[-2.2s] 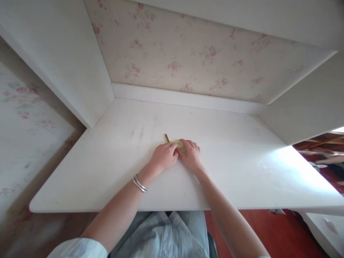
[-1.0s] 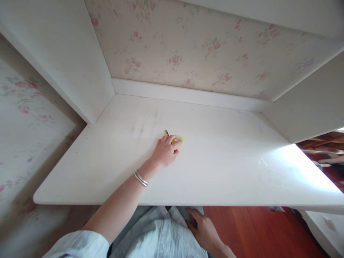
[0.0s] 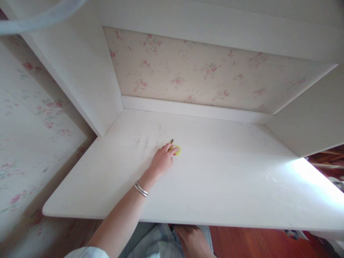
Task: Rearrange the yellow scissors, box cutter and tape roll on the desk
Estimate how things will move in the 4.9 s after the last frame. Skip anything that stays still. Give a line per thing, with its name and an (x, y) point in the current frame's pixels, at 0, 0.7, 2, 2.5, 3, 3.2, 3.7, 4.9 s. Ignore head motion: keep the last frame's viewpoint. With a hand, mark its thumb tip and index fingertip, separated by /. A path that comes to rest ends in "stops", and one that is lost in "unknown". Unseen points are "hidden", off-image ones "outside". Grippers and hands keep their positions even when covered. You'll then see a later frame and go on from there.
yellow box cutter: (170, 145) (151, 138) (154, 136) (148, 131) (142, 126) (139, 124) stops
yellow tape roll: (176, 149) (174, 148) (150, 132) (145, 126) (141, 121) (139, 118) stops
yellow tape roll: (176, 153) (171, 151) (155, 143) (150, 136) (144, 131) (142, 128) stops
left hand: (170, 156)/(180, 151) (147, 143)/(149, 140) (155, 142)/(156, 136) unknown
right hand: (182, 237)/(173, 231) (171, 153)/(172, 142) (171, 155)/(169, 156) (170, 156)/(166, 157) (169, 158)/(166, 159) (169, 158)/(166, 159) (171, 159)/(166, 158) (170, 160)/(165, 159)

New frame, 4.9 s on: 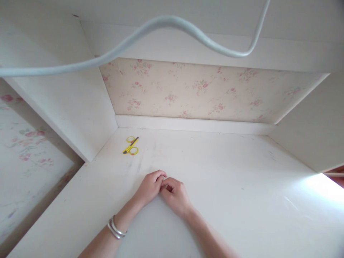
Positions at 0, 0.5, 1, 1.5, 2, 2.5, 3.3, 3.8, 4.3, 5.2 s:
yellow box cutter: (131, 145) (131, 145) (131, 145) (131, 145) (131, 145) (131, 145) (131, 145) (139, 150) (146, 155) (180, 182)
yellow tape roll: (131, 139) (131, 139) (131, 139) (131, 139) (131, 139) (131, 139) (131, 139) (136, 146) (143, 152) (174, 174)
yellow tape roll: (134, 150) (134, 150) (134, 150) (134, 150) (134, 150) (134, 150) (134, 150) (142, 157) (150, 164) (191, 180)
left hand: (162, 176)/(168, 178) (162, 176)/(168, 178) (162, 176)/(168, 178) (162, 176)/(168, 178) (162, 176)/(168, 178) (162, 175)/(168, 177) (157, 169)/(162, 169) unknown
right hand: (165, 189)/(159, 188) (165, 189)/(159, 189) (165, 189)/(160, 189) (165, 189)/(160, 190) (165, 189)/(160, 190) (164, 190)/(161, 195) (164, 184)/(159, 183) (166, 179)/(162, 179) (166, 181)/(162, 180) (192, 187)/(187, 178)

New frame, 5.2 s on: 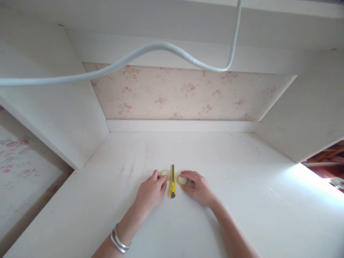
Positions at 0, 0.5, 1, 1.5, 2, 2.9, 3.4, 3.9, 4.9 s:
yellow box cutter: (173, 182) (173, 182) (173, 182) (173, 182) (173, 182) (173, 182) (173, 182) (174, 182) (215, 169)
yellow tape roll: (166, 175) (165, 177) (166, 175) (180, 176) (181, 178) (182, 178) (184, 178) (224, 169) (224, 170)
yellow tape roll: (182, 179) (180, 178) (180, 178) (184, 180) (181, 181) (182, 181) (184, 181) (224, 173) (224, 174)
left hand: (166, 183)/(168, 178) (169, 186)/(167, 181) (168, 179)/(169, 177) (177, 182)/(178, 175) (171, 181)/(173, 179) (170, 182)/(172, 181) (170, 181)/(172, 181) (173, 180)/(170, 188) (222, 177)/(214, 178)
right hand: (184, 186)/(180, 178) (184, 185)/(179, 172) (186, 185)/(180, 175) (184, 185)/(180, 176) (184, 185)/(181, 180) (183, 185)/(181, 175) (185, 183)/(184, 170) (224, 174)/(226, 161) (238, 186)/(238, 181)

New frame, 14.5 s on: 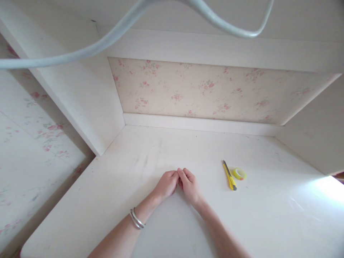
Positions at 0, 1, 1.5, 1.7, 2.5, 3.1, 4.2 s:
yellow box cutter: (229, 176) (213, 169) (150, 153) (148, 153) (149, 152) (150, 150) (141, 139)
yellow tape roll: (239, 173) (239, 173) (188, 162) (159, 159) (146, 147) (148, 143) (137, 136)
yellow tape roll: (238, 176) (238, 176) (188, 165) (159, 162) (149, 161) (149, 160) (142, 146)
left hand: (180, 170)/(179, 184) (208, 177)/(212, 176) (149, 161)/(148, 158) (143, 161)/(144, 159) (147, 150)/(148, 153) (149, 156)/(151, 147) (143, 147)/(146, 140)
right hand: (179, 169)/(181, 180) (237, 177)/(243, 169) (188, 166)/(193, 156) (159, 164)/(163, 153) (193, 208)/(193, 200) (189, 207)/(187, 201) (188, 208)/(186, 203)

